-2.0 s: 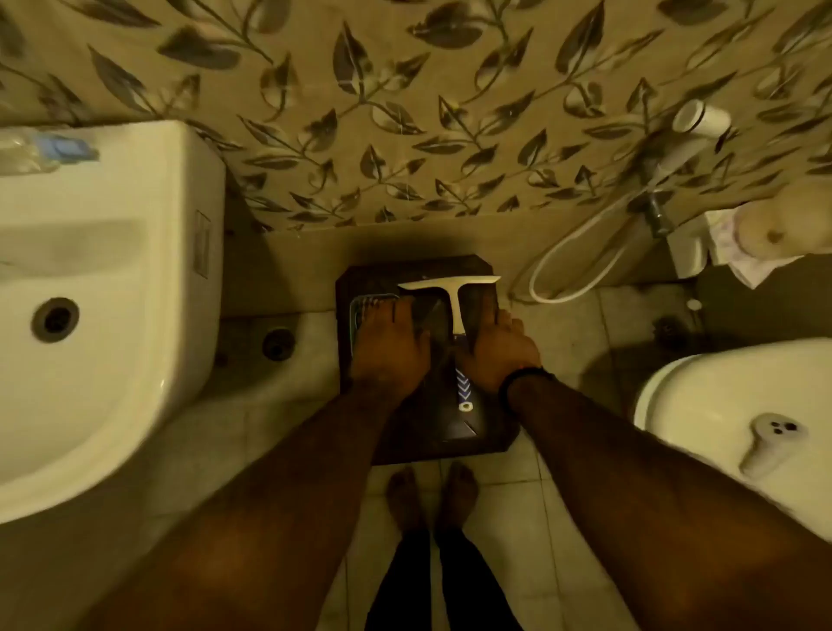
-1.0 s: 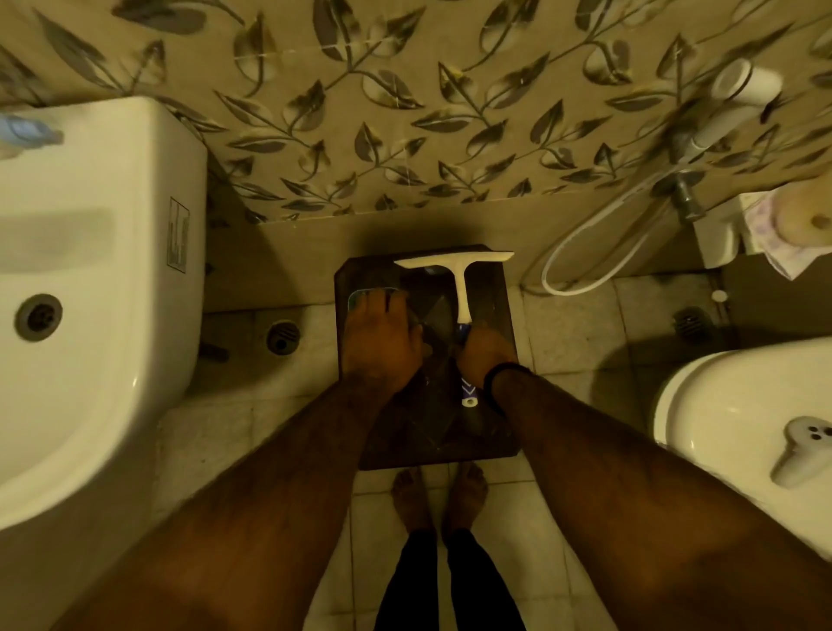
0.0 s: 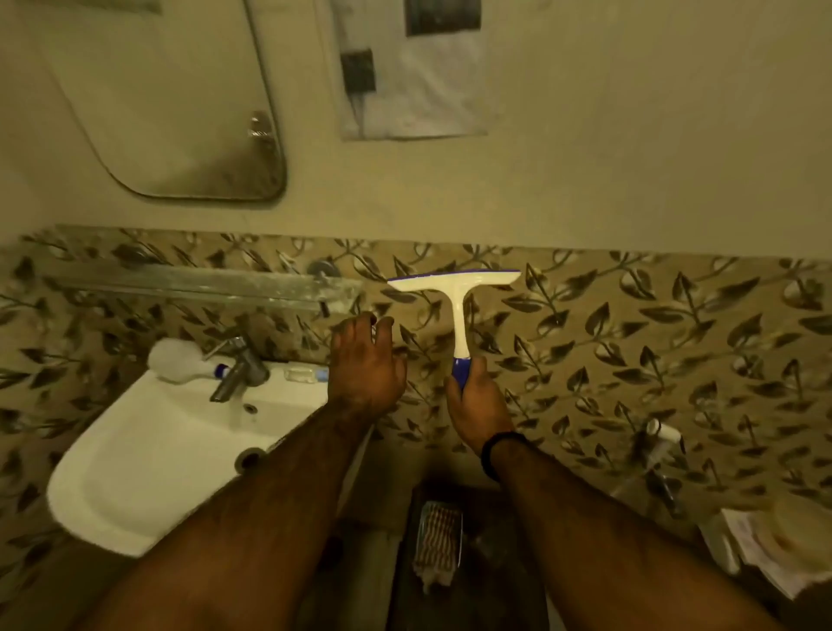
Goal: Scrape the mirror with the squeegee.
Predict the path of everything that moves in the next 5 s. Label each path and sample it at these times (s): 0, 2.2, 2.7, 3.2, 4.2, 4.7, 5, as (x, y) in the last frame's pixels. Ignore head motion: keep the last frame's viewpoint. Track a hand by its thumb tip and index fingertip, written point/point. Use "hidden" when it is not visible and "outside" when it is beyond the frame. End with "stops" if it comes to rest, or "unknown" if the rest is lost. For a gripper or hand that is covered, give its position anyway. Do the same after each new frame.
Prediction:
white squeegee with blue grip: (459, 330) hidden hidden outside (208, 142) (213, 189) (215, 198)

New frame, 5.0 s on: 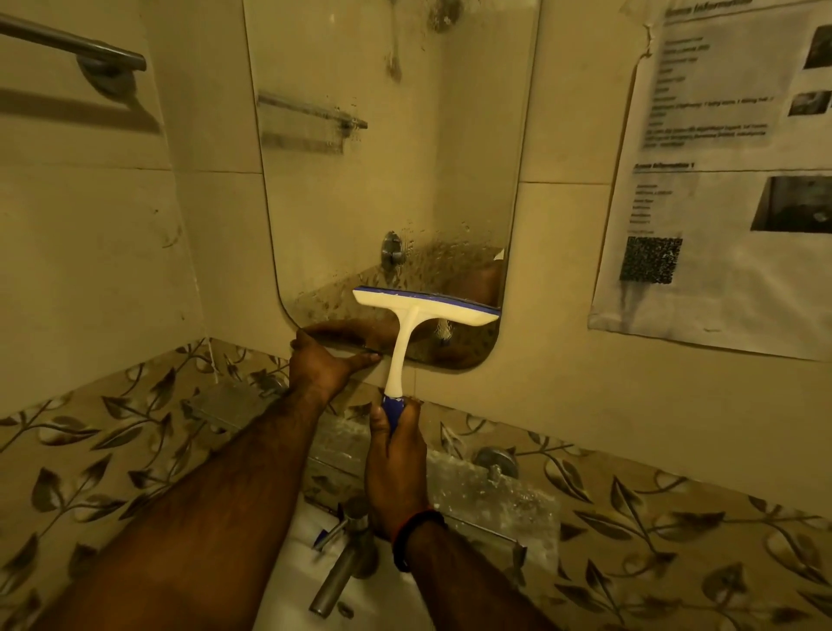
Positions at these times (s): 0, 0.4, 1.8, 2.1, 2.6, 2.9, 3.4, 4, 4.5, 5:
white squeegee with blue grip: (398, 362) (399, 362) (437, 381) (453, 395) (459, 398) (473, 411) (502, 421) (363, 96) outside (344, 27)
left hand: (378, 354)/(314, 330) (378, 354)/(311, 332) (379, 355)/(309, 334) (377, 356)/(308, 335) (375, 356)/(307, 335) (376, 355)/(307, 335) (377, 357)/(311, 333) (381, 362)/(341, 336) (377, 356)/(313, 330) (376, 359)/(324, 329)
right hand: (375, 405)/(382, 403) (375, 406)/(382, 404) (447, 434)/(452, 426) (468, 448)/(472, 443) (477, 455)/(484, 451) (493, 466)/(500, 466) (520, 481)/(524, 479) (362, 157)/(373, 166) (345, 46)/(353, 64) (338, 79)/(347, 94)

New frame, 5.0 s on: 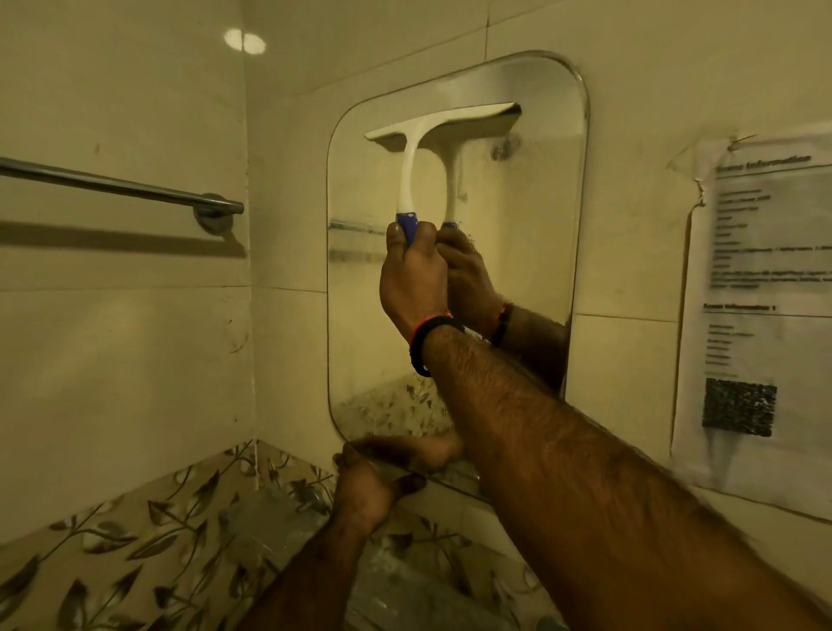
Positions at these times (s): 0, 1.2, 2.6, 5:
white squeegee with blue grip: (406, 185) (419, 453) (480, 526) (336, 264)
left hand: (420, 482)/(367, 441) (419, 482)/(363, 448) (415, 477)/(346, 445) (409, 485)/(380, 458)
right hand: (397, 225)/(404, 233) (430, 506)/(436, 504) (500, 592)/(503, 587) (334, 300)/(345, 304)

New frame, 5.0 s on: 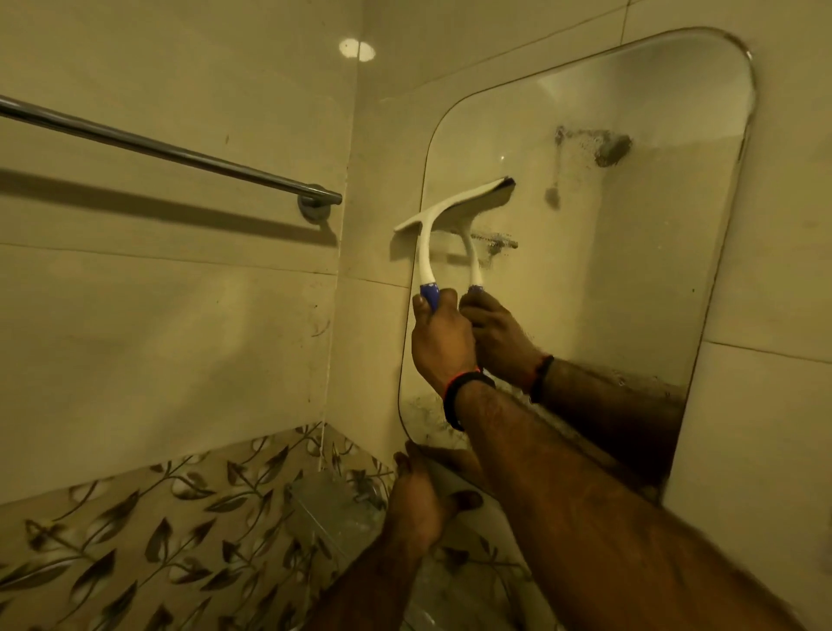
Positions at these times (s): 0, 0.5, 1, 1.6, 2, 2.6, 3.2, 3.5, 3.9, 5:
white squeegee with blue grip: (424, 259) (424, 363) (440, 432) (473, 494) (502, 531) (540, 580) (568, 608) (576, 616) outside (438, 184)
right hand: (418, 295)/(428, 301) (426, 405)/(434, 407) (449, 475)/(453, 475) (491, 552)/(499, 557) (520, 596)/(532, 602) outside outside outside outside (421, 231)/(432, 234)

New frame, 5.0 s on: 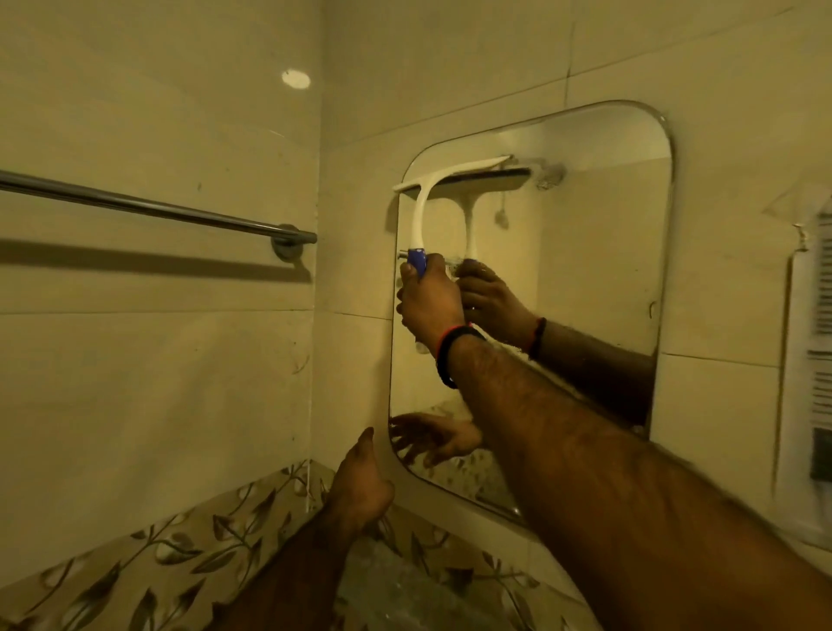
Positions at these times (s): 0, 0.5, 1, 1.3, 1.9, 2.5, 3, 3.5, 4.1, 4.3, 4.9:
white squeegee with blue grip: (417, 226) (417, 218) (410, 241) (400, 313) (396, 432) (423, 484) (449, 520) (472, 544) (516, 579) (534, 588) (583, 623)
left hand: (391, 486)/(367, 426) (389, 483)/(379, 432) (375, 486)/(371, 436) (367, 495)/(368, 440) (369, 488)/(362, 448) (384, 498)/(370, 463) (396, 518)/(384, 470) (410, 524)/(399, 478) (425, 531)/(411, 486) (432, 536)/(417, 490) (464, 552)/(447, 494)
right hand: (405, 270)/(413, 270) (407, 259)/(415, 257) (399, 278)/(408, 278) (393, 355)/(402, 349) (403, 480)/(406, 472) (439, 532)/(441, 525) (472, 571)/(472, 556) (497, 600)/(501, 588) outside/(556, 627) outside outside

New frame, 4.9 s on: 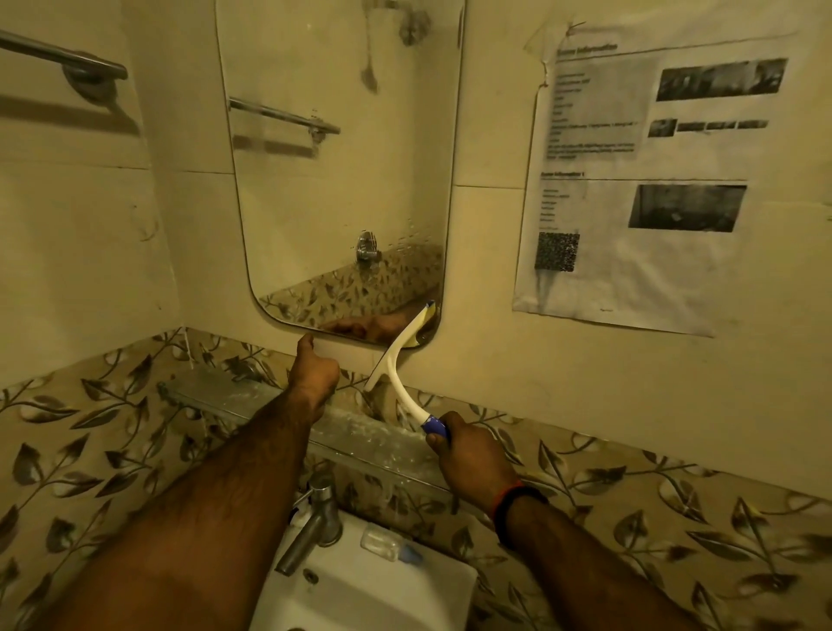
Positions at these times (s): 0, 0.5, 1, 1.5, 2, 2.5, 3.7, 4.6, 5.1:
white squeegee with blue grip: (402, 393) (409, 397) (433, 394) (435, 396) (350, 88) (343, 18) (373, 268) (404, 364) (417, 377)
left hand: (324, 370)/(312, 332) (334, 372)/(323, 335) (343, 377)/(329, 340) (340, 373)/(335, 334) (360, 358)/(350, 333) (338, 366)/(338, 330) stops
right hand: (428, 431)/(433, 425) (436, 434)/(439, 427) (450, 434)/(448, 427) (443, 440)/(441, 431) (353, 149)/(355, 153) (345, 69)/(352, 80) (379, 312)/(379, 306) (418, 406)/(419, 402) (435, 417)/(435, 414)

